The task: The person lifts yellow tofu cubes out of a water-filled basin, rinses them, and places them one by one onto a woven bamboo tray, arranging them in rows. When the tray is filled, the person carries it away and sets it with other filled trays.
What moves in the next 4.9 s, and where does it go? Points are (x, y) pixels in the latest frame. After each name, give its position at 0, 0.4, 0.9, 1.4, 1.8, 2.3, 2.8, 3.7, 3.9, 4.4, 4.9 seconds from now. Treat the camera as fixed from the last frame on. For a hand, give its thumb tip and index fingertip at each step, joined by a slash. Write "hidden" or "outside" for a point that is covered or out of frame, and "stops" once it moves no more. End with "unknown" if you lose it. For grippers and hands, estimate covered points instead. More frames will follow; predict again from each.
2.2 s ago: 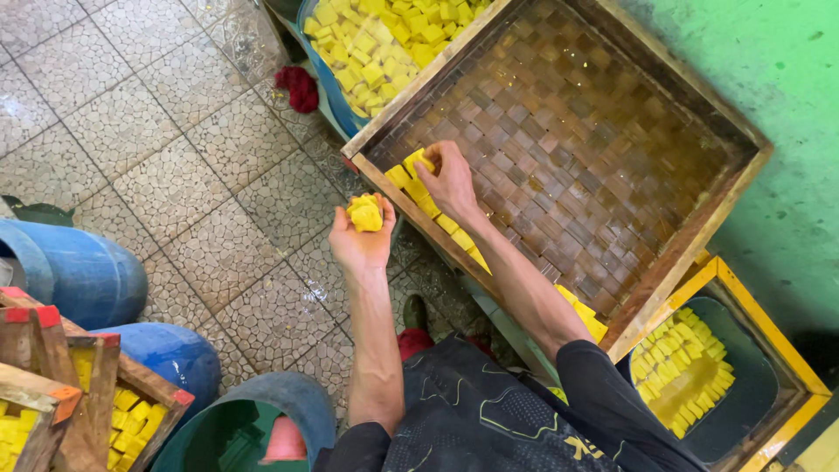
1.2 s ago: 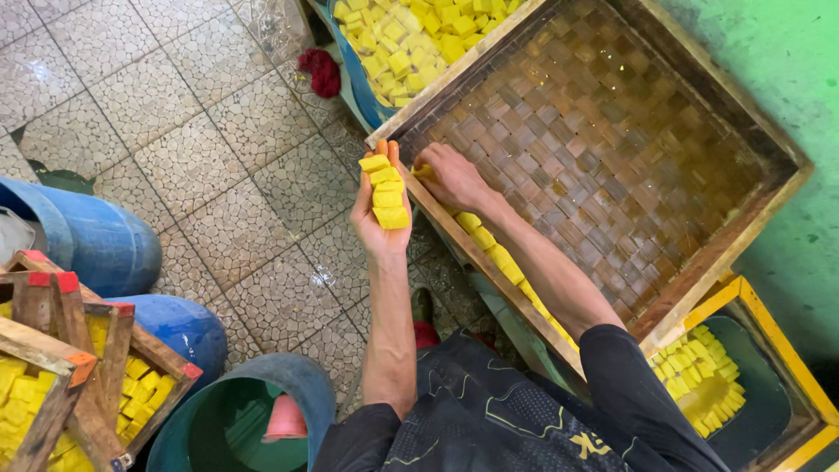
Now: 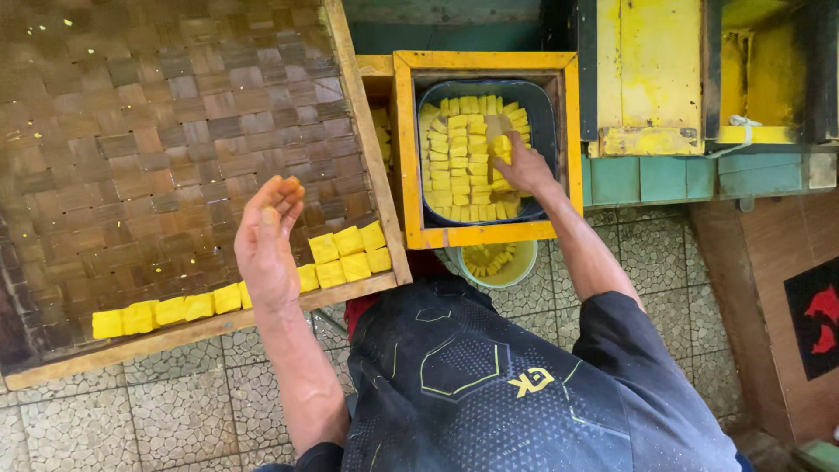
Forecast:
yellow tofu cube: (107, 324) (107, 324) (119, 294) (95, 344) (158, 286) (328, 203) (467, 147) hidden hidden hidden hidden
small handful of yellow tofu cubes: (140, 317) (140, 317) (140, 317) (162, 308) (209, 236) hidden hidden hidden hidden hidden hidden
stack of yellow tofu cubes: hidden hidden hidden hidden hidden (201, 303) (201, 303) (168, 292) (161, 290) (172, 324) (211, 303)
left hand: (269, 210)/(275, 181) (158, 291)/(134, 279) (128, 309)/(101, 301) (95, 354)/(56, 354) (155, 298)/(129, 284) (328, 209)/(316, 188) (457, 179)/(450, 140) (209, 281)/(195, 280) (187, 285)/(152, 283) (188, 322)/(170, 310) (175, 312)/(190, 284)
right hand: (495, 164)/(509, 130) (489, 171)/(490, 130) (172, 274)/(155, 264) (177, 295)/(155, 303) (247, 241)/(214, 200) (496, 148)/(493, 121) (474, 155)/(470, 141) (305, 154)/(292, 148) (221, 269)/(191, 268) (259, 282)/(232, 293) (225, 291)/(206, 269)

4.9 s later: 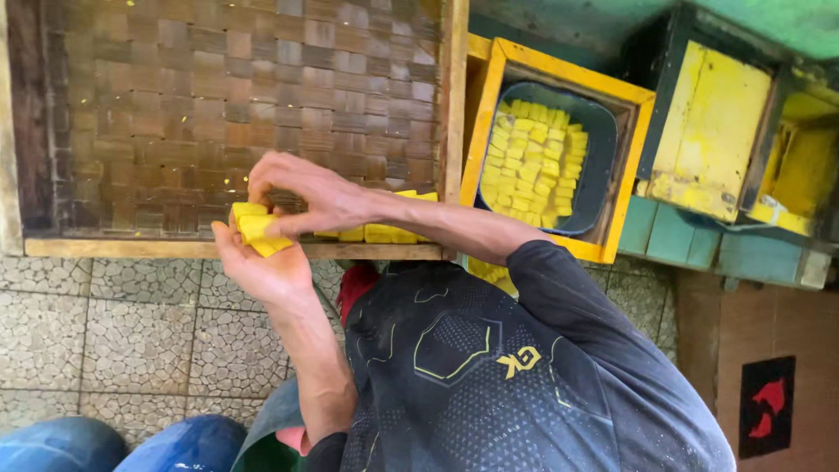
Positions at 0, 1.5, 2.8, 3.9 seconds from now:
stack of yellow tofu cubes: (260, 228) (314, 184) (317, 187) (294, 195)
left hand: (213, 228)/(233, 205) (284, 174)/(297, 156) (285, 177)/(300, 160) (259, 191)/(280, 171)
right hand: (277, 220)/(265, 193) (560, 152)/(569, 137) (543, 188)/(549, 188) (388, 210)/(384, 185)

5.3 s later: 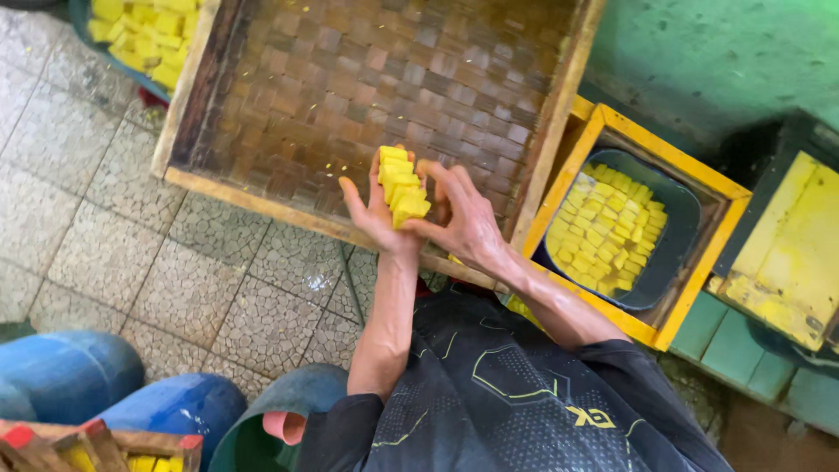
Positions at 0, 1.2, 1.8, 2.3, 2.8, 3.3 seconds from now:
wood-framed woven bamboo tray: (380, 98) (380, 98) (380, 98) (380, 98) (380, 98) (398, 82)
yellow tofu cube: hidden (470, 259) (426, 195) (589, 198) hidden hidden
yellow tofu cube: (488, 263) (488, 263) (473, 238) hidden hidden hidden
left hand: (341, 181)/(382, 151) (463, 254)/(468, 238) (424, 201)/(424, 184) (490, 211)/(501, 185) (334, 221)/(338, 207) (237, 152)/(214, 155)
right hand: (415, 226)/(433, 165) (498, 242)/(500, 227) (469, 249)/(474, 230) (568, 206)/(583, 190) (556, 195)/(555, 194) (533, 131)/(552, 118)

